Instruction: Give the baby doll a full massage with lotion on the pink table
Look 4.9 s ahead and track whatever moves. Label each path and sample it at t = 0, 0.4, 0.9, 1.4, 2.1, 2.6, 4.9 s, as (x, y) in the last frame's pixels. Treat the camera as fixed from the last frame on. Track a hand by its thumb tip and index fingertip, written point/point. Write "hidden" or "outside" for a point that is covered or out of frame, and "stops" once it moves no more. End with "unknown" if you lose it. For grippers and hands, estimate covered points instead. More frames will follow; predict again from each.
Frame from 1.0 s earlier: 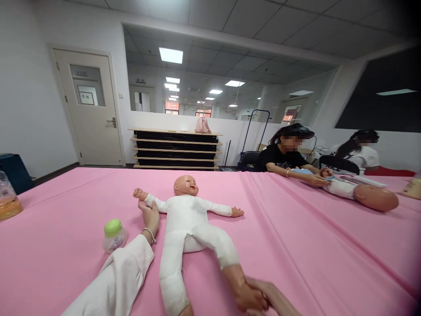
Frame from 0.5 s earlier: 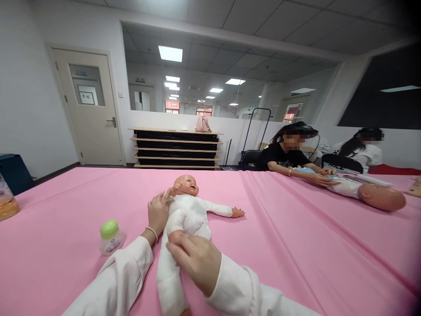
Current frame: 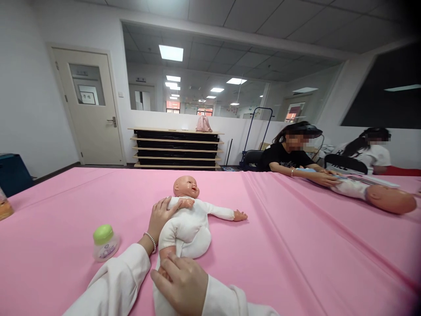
left hand: (173, 212)/(179, 201) (169, 207)/(170, 196) (151, 203)/(139, 198) (149, 206)/(134, 204) (148, 206)/(133, 205) (162, 198)/(159, 185) (147, 205)/(140, 201)

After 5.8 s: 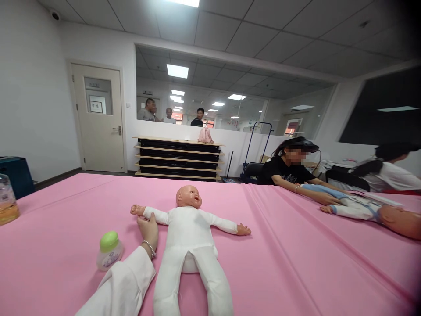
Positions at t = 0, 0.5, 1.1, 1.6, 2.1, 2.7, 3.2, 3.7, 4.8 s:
left hand: (150, 214)/(140, 210) (163, 210)/(156, 199) (178, 220)/(183, 208) (167, 214)/(165, 201) (150, 213)/(140, 210) (150, 213)/(139, 211) (162, 211)/(154, 198) (177, 220)/(183, 209) (150, 214)/(137, 212)

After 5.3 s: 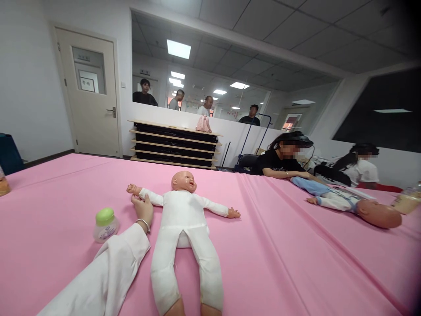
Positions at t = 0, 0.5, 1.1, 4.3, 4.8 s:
left hand: (146, 194)/(135, 192) (161, 193)/(155, 180) (175, 202)/(179, 192) unknown

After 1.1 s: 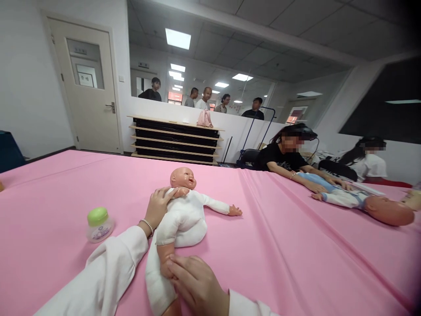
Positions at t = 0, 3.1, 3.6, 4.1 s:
right hand: (176, 278)/(165, 269) (228, 198)/(226, 193) (226, 191)/(229, 184) (186, 196)/(185, 186)

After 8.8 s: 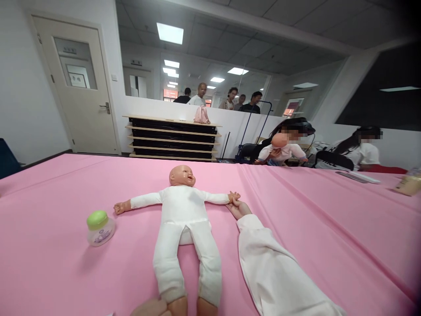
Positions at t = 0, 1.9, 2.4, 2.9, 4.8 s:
right hand: (232, 199)/(231, 192) (237, 190)/(234, 188) (238, 192)/(235, 189) (224, 181)/(225, 178) (232, 194)/(234, 194)

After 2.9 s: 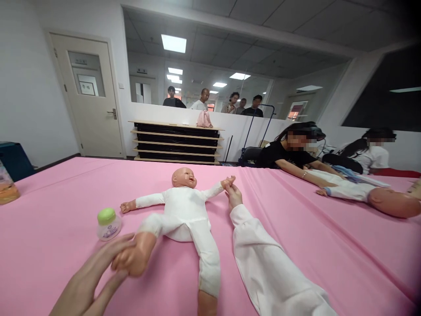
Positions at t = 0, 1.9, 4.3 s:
right hand: (224, 183)/(225, 180) (232, 196)/(234, 196) (222, 203)/(219, 203)

